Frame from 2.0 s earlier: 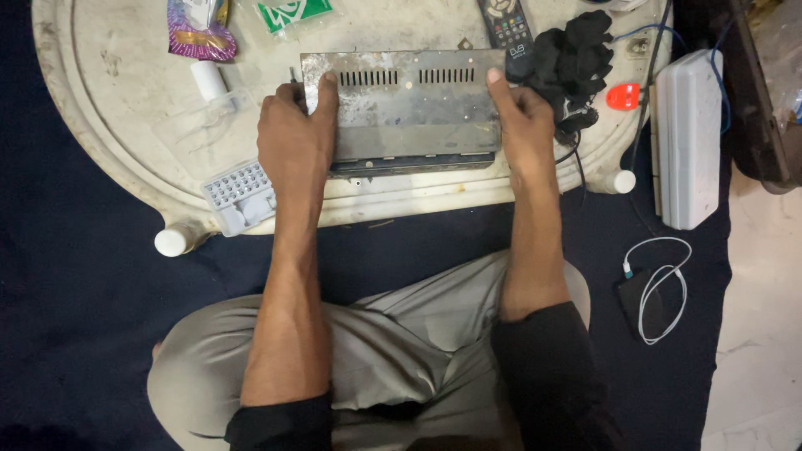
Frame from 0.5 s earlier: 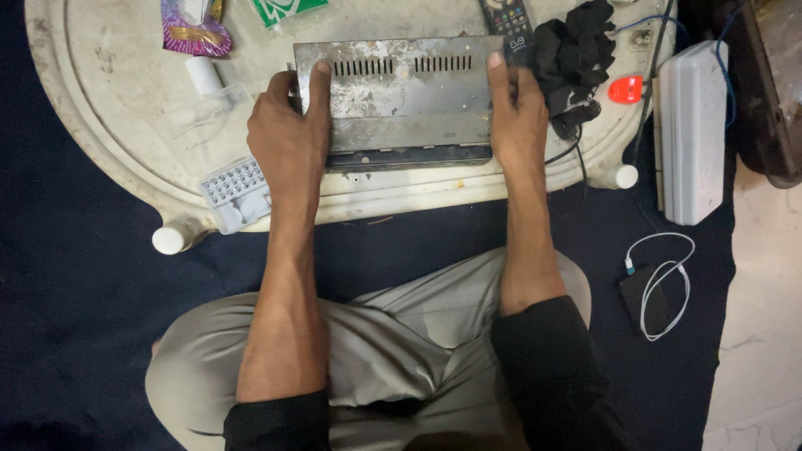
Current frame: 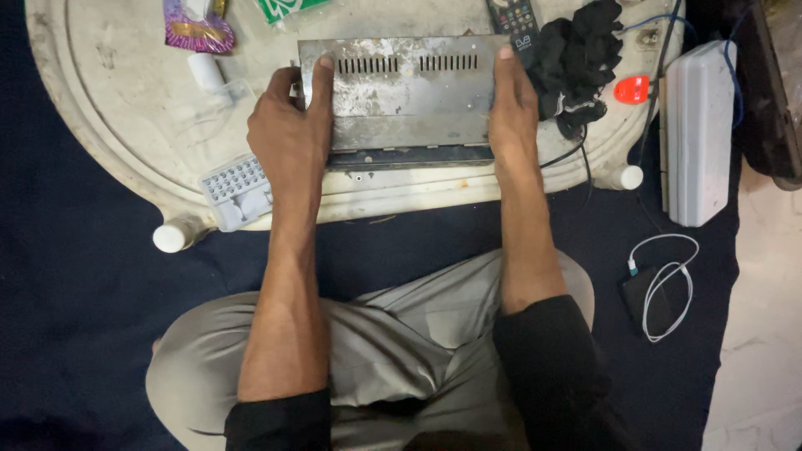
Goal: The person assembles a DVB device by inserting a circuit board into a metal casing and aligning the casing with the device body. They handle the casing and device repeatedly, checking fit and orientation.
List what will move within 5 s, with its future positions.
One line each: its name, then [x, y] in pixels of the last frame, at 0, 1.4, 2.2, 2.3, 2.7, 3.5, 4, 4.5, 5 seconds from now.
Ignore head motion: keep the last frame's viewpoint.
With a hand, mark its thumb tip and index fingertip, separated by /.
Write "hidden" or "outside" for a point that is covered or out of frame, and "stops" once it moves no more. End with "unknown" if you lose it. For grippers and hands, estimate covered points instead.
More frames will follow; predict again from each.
grey vented metal casing cover: [406, 91] [417, 91] [408, 88] [409, 89] [409, 88] [415, 109] [432, 146] [351, 146] [350, 144]
black DVB receiver body: [409, 158] [409, 158] [409, 158] [409, 158] [409, 158] [414, 52] [446, 84] [377, 92] [377, 92]
left hand: [325, 58]/[294, 72] [327, 63]/[306, 80] [325, 58]/[299, 75] [324, 58]/[298, 77] [321, 58]/[297, 78] [295, 55]/[299, 72] [475, 145]/[433, 70] [514, 143]/[506, 109] [508, 140]/[502, 108]
right hand: [507, 57]/[509, 60] [512, 69]/[522, 50] [509, 70]/[497, 53] [509, 68]/[488, 56] [511, 67]/[496, 50] [475, 109]/[535, 48] [460, 153]/[518, 78] [463, 147]/[502, 61] [455, 146]/[506, 58]

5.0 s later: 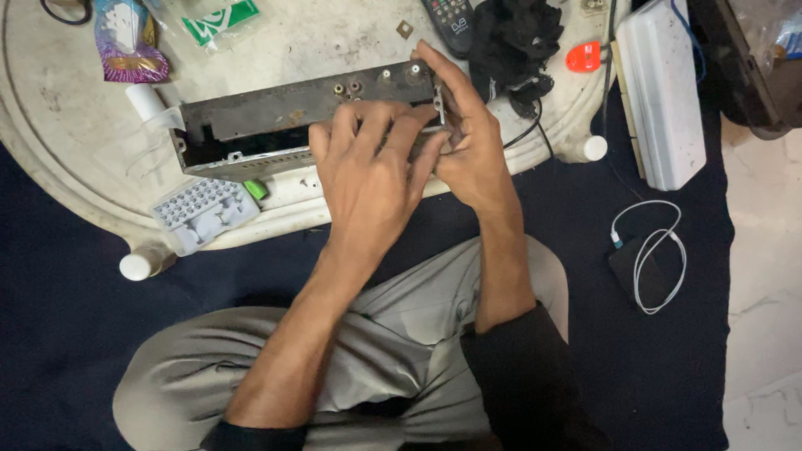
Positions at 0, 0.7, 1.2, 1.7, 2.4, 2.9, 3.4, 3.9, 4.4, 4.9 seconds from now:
grey vented metal casing cover: [278, 164] [262, 166] [332, 151] [327, 156] [325, 152] [326, 153] [328, 147] [326, 112] [337, 85] [344, 105]
black DVB receiver body: [301, 106] [274, 125] [321, 117] [329, 124] [326, 120] [332, 119] [330, 111] [319, 65] [357, 159] [367, 157]
left hand: [439, 139]/[425, 108] [430, 127]/[382, 74] [189, 79]/[159, 74] [129, 79]/[214, 103] [136, 107]/[184, 83] [166, 94]/[190, 82] [176, 89]/[185, 81] [167, 99]/[211, 75] [218, 87]/[222, 69] [233, 107]/[260, 113]
right hand: [397, 149]/[427, 53] [393, 146]/[420, 60] [390, 147]/[410, 58] [392, 150]/[406, 75] [391, 146]/[406, 77] [381, 149]/[405, 78] [388, 125]/[405, 68] [395, 96]/[424, 63] [429, 83]/[434, 57] [444, 99]/[440, 66]

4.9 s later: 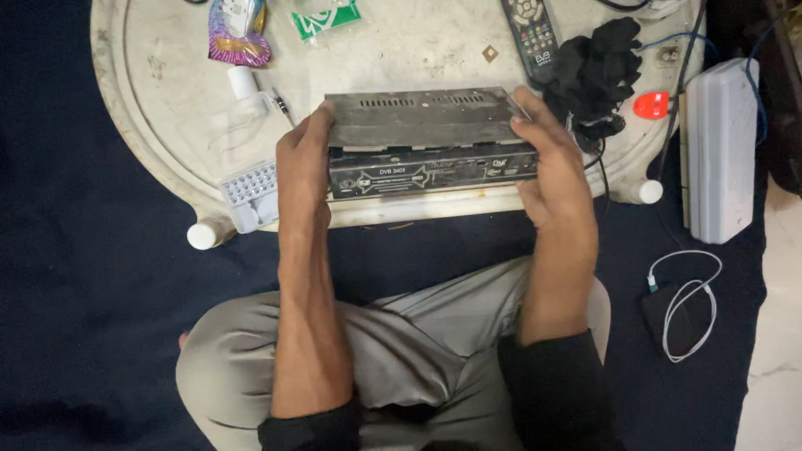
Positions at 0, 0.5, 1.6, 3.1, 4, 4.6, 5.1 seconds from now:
grey vented metal casing cover: [424, 119] [426, 99] [433, 86] hidden [441, 76] stops
black DVB receiver body: [432, 170] [428, 132] [436, 114] [438, 109] stops
left hand: [323, 107]/[339, 115] [372, 123]/[319, 69] [370, 151]/[347, 96] [358, 146]/[350, 89] [362, 145]/[354, 84] [348, 141]/[339, 82] [348, 138]/[333, 79]
right hand: [522, 127]/[518, 96] [542, 98]/[524, 78] [525, 96]/[539, 49] [534, 87]/[542, 51] [494, 121]/[557, 43] [507, 119]/[572, 46] [518, 117]/[568, 50]

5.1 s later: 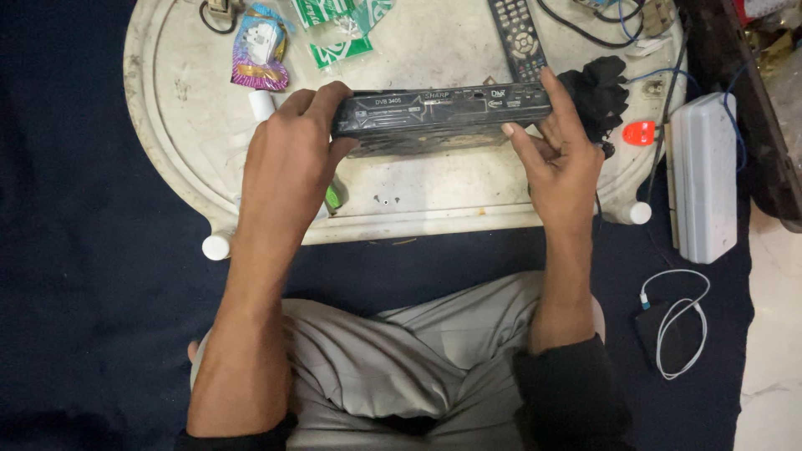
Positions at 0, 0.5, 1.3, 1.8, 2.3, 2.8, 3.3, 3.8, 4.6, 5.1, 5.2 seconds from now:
left hand: [355, 143]/[343, 91] [353, 144]/[343, 94] [346, 147]/[340, 97] [349, 145]/[340, 96] [346, 143]/[339, 94] [347, 146]/[338, 97] [347, 146]/[336, 97] [345, 149]/[334, 100] stops
right hand: [507, 129]/[549, 70] [505, 129]/[545, 69] [508, 127]/[545, 65] [509, 125]/[549, 63] [508, 124]/[549, 61] [507, 126]/[552, 60] [519, 127]/[538, 73] [526, 125]/[546, 70] [524, 129]/[535, 74] stops

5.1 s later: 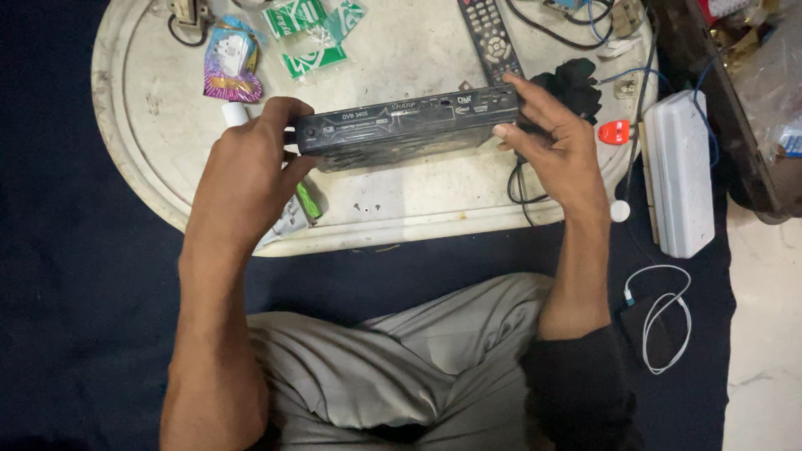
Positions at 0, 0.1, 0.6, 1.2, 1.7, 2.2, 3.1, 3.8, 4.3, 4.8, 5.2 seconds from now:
black DVB receiver body: [407, 127] [406, 127] [408, 123] [407, 123] [405, 124] [402, 125] [369, 141] [387, 138] [391, 141] stops
left hand: [314, 161]/[301, 113] [315, 161]/[301, 113] [316, 160]/[303, 110] [315, 158]/[299, 110] [315, 156]/[298, 107] [313, 152]/[302, 104] [314, 168]/[300, 117] [315, 176]/[305, 132] [320, 182]/[309, 134] [322, 180]/[311, 135] [321, 172]/[313, 128]
right hand: [496, 132]/[507, 75] [497, 132]/[508, 75] [490, 136]/[510, 70] [489, 135]/[510, 69] [496, 134]/[508, 75] [497, 134]/[508, 79] [371, 162]/[375, 107] [377, 159]/[382, 112] [382, 161]/[380, 115] [386, 164]/[383, 122] [384, 165]/[385, 120]

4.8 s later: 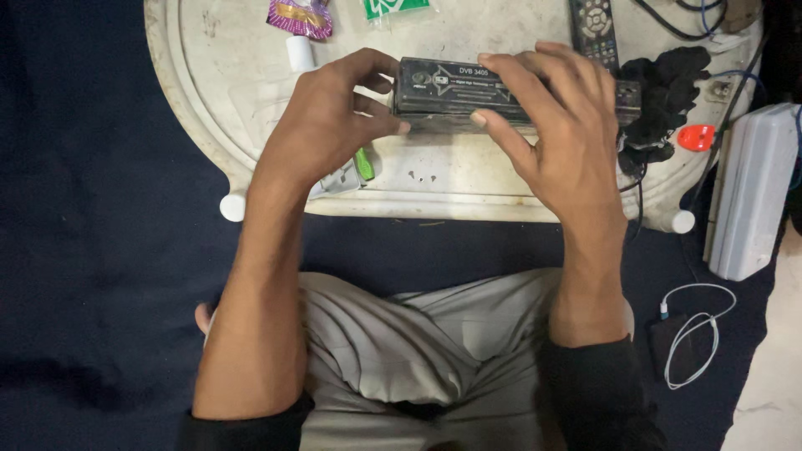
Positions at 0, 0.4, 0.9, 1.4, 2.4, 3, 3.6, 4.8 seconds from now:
black DVB receiver body: [495, 98] [497, 97] [513, 92] [508, 87] [515, 86] [512, 86] [512, 88] [520, 81]
left hand: [397, 128]/[394, 76] [400, 120]/[398, 68] [406, 110]/[399, 56] [393, 87]/[389, 47] [405, 63]/[396, 67] [402, 59]/[400, 61] [401, 63]/[399, 69] [403, 58]/[392, 57]
right hand: [481, 121]/[495, 72] [480, 123]/[497, 70] [519, 115]/[572, 54] [590, 117]/[620, 70] [642, 96]/[632, 63] [644, 98]/[627, 67] [643, 90]/[598, 91] [647, 93]/[641, 59]

